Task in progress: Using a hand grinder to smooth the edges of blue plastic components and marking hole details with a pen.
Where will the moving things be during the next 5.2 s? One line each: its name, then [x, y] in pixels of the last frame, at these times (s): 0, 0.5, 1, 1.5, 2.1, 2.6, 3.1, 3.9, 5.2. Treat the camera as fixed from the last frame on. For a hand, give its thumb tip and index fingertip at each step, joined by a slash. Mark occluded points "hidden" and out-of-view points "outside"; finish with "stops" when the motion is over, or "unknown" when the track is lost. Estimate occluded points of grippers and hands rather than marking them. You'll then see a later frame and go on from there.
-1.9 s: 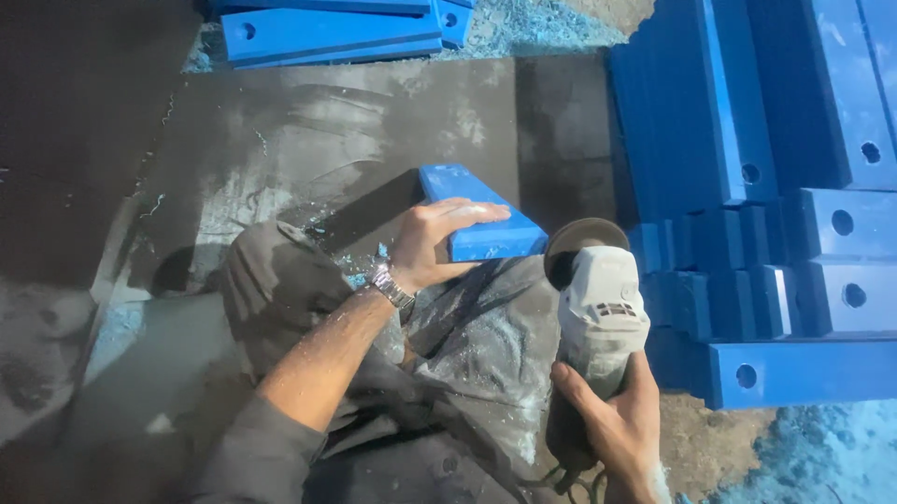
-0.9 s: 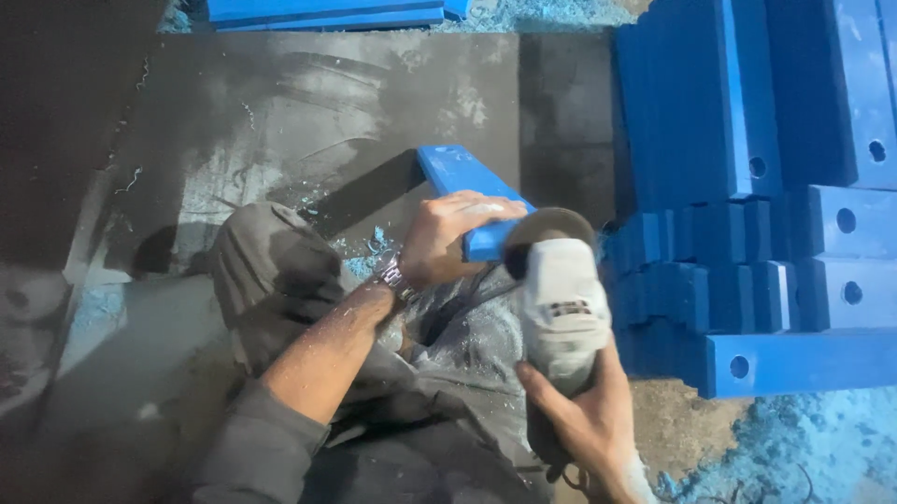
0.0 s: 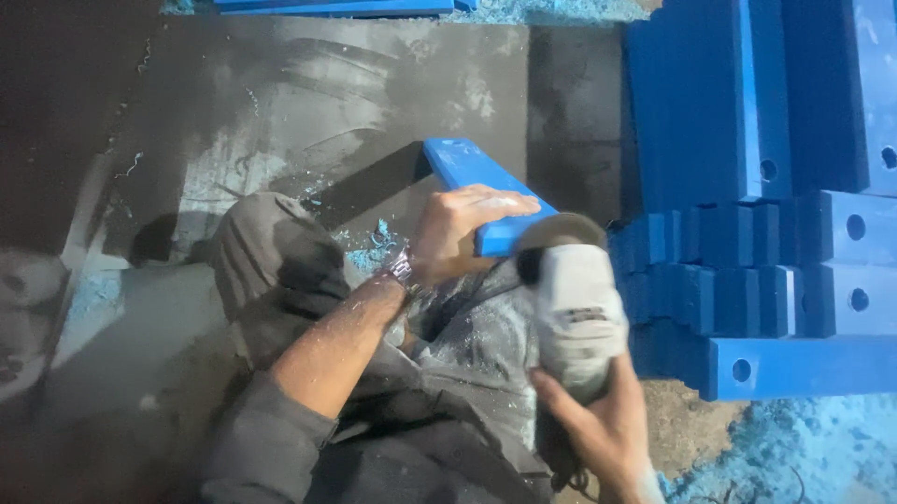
blue plastic bar with two holes: [482, 183] [491, 189] [490, 194] [493, 192] [500, 209] [507, 212] [453, 204] [388, 206] [410, 204]
angle grinder: [577, 329] [540, 337] [655, 350] [530, 369] [674, 378] [584, 379] [581, 372] [587, 380] [587, 380]
small pen-like hand tool: hidden hidden hidden hidden hidden hidden [451, 260] [451, 260] [521, 240]
left hand: [517, 266]/[530, 209] [521, 249]/[534, 221] [502, 266]/[531, 217] [529, 267]/[535, 226] [503, 295]/[525, 240] [502, 288]/[515, 242] [435, 259]/[406, 214] [317, 241]/[295, 218] [322, 210]/[293, 197]
right hand: [534, 381]/[576, 327] [511, 387]/[547, 332] [618, 379]/[644, 351] [512, 426]/[540, 356] [669, 439]/[659, 389] [562, 417]/[603, 385] [569, 411]/[590, 383] [558, 350]/[573, 337] [515, 246]/[521, 239]

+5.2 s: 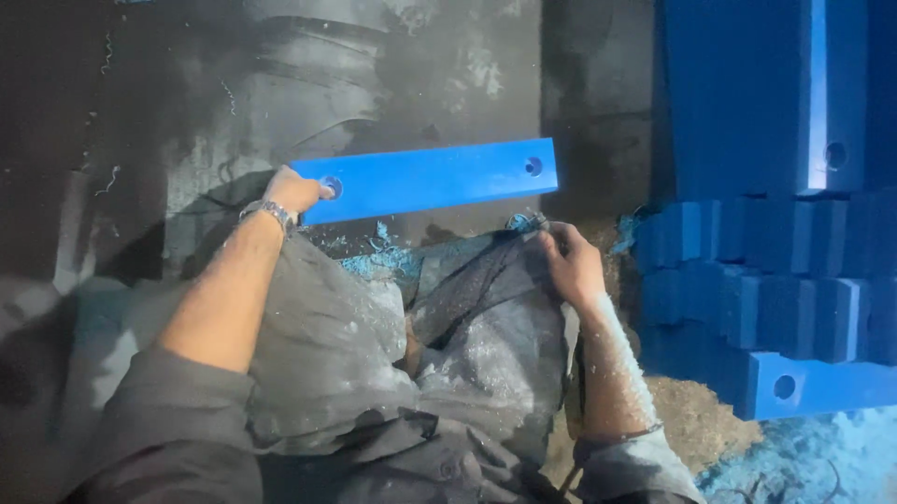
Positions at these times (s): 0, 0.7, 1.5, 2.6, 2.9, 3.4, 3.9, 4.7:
blue plastic bar with two holes: [428, 179] [458, 177] [439, 187] [436, 184] [432, 185] [432, 183] [442, 181] [536, 182]
small pen-like hand tool: [552, 237] [555, 229] [562, 227] [564, 174] [558, 195] [538, 163] [595, 162] [498, 213]
left hand: [331, 191]/[300, 176] [346, 151]/[340, 165] [408, 210]/[417, 159] [433, 213]/[436, 154] [434, 212]/[439, 153] [429, 199]/[439, 153] [434, 222]/[438, 153] [446, 228]/[431, 156]
right hand: [544, 236]/[552, 226] [552, 229]/[561, 223] [562, 227]/[567, 219] [570, 183]/[583, 178] [557, 205]/[570, 201] [540, 170]/[558, 164] [598, 168]/[604, 170] [499, 222]/[498, 205]

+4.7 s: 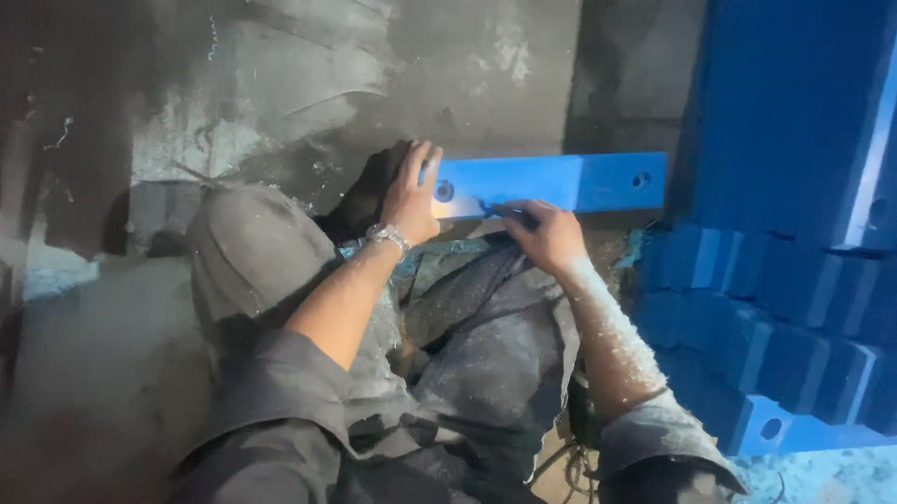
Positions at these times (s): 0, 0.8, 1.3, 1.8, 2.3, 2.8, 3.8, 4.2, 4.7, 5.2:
blue plastic bar with two holes: [542, 185] [548, 187] [548, 187] [556, 187] [545, 180] [544, 182] [532, 189] [544, 184] [532, 180] [509, 211]
small pen-like hand tool: [513, 214] [474, 190] [437, 201] [491, 194] [539, 262] [496, 257] [489, 263] [490, 253] [549, 255] [528, 247]
left hand: [446, 222]/[441, 147] [441, 225]/[434, 159] [444, 216]/[434, 157] [446, 222]/[442, 157] [448, 208]/[457, 215] [440, 215]/[456, 232] [444, 218]/[457, 232] [457, 220]/[459, 226] [435, 202]/[454, 222] [429, 283]/[440, 240]
right hand: [506, 221]/[504, 204] [472, 196]/[474, 190] [450, 206]/[454, 203] [486, 193]/[498, 196] [554, 268]/[550, 262] [497, 265]/[498, 246] [483, 267]/[488, 258] [487, 263]/[490, 250] [548, 260]/[540, 266] [551, 219]/[532, 222]

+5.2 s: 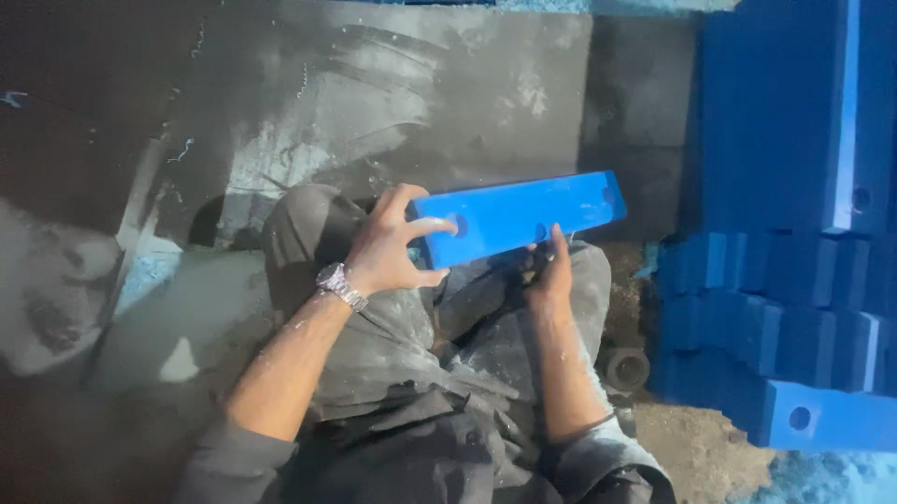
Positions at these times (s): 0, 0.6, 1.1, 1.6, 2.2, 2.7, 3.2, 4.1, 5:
blue plastic bar with two holes: [519, 217] [513, 188] outside hidden hidden hidden hidden hidden hidden
small pen-like hand tool: [540, 256] [499, 229] [470, 125] [477, 273] hidden hidden hidden hidden [486, 304]
blue plastic bar with two holes: [846, 423] [846, 423] [846, 423] [846, 423] [846, 423] outside [779, 456] [547, 275] [502, 205]
left hand: [440, 273]/[451, 233] [427, 228]/[410, 203] [424, 246]/[410, 227] [444, 249]/[436, 240] [528, 307]/[525, 294] [671, 435]/[660, 420] [661, 436]/[639, 425] [417, 276]/[392, 232] [385, 182]/[371, 178]
right hand: [561, 230]/[543, 233] [508, 190]/[506, 198] [451, 84]/[459, 70] [474, 288]/[466, 272] [684, 383]/[717, 374] [740, 444]/[782, 437] [748, 488]/[750, 497] [602, 273]/[594, 272] [614, 417]/[618, 414]

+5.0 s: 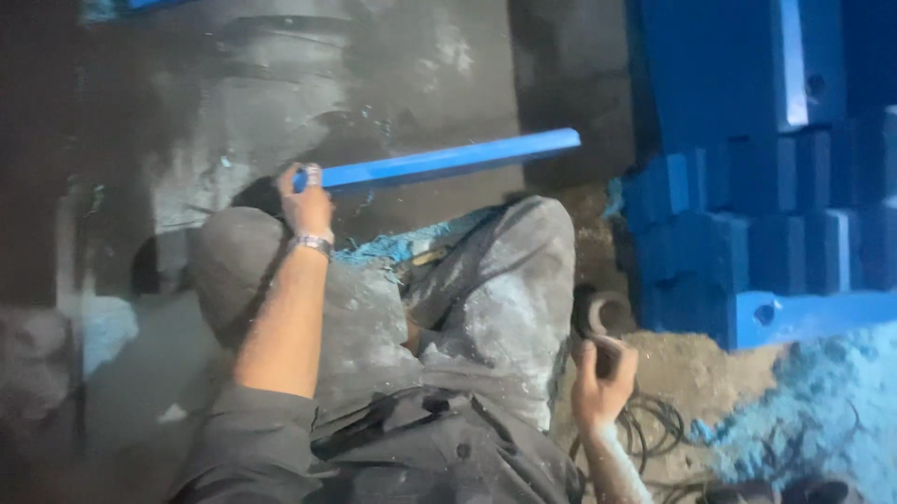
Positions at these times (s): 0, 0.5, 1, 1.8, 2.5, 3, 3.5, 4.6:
angle grinder: [603, 336] [601, 339] [603, 322] [636, 246] [630, 254] [611, 227] [619, 196] [615, 196]
blue plastic bar with two holes: [439, 160] [432, 161] [431, 162] [449, 163] [445, 166] [437, 177] stops
left hand: [312, 168]/[299, 166] [314, 173]/[294, 164] [355, 179]/[323, 162] [367, 192]/[346, 156] [361, 191]/[345, 164] [382, 204]/[365, 182] stops
right hand: [585, 346]/[591, 341] [586, 354]/[622, 339] [594, 349]/[622, 342] [635, 301]/[620, 271] [607, 286]/[621, 256] [584, 255]/[600, 241] [597, 214]/[620, 199] [586, 221]/[613, 205]

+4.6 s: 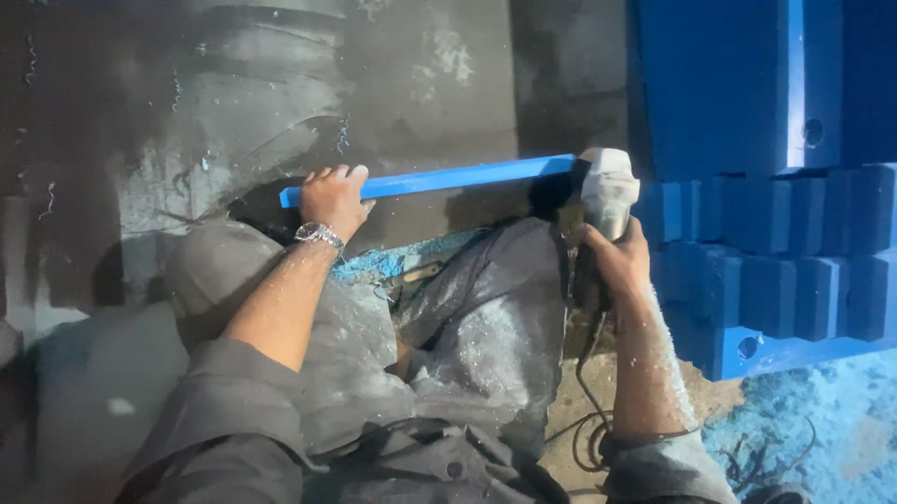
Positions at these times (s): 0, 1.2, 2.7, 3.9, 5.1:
angle grinder: [607, 207] [597, 193] [480, 212] [464, 211] [627, 224]
blue plastic bar with two holes: [437, 178] [470, 168] [485, 170] [509, 158] [490, 167]
left hand: [371, 203]/[358, 184] [413, 189]/[409, 167] [363, 201]/[363, 182] [367, 199]/[378, 172] [381, 199]/[371, 178]
right hand: [580, 231]/[605, 216] [574, 219]/[590, 204] [463, 246]/[495, 213] [444, 245]/[475, 212] [608, 244]/[619, 226]

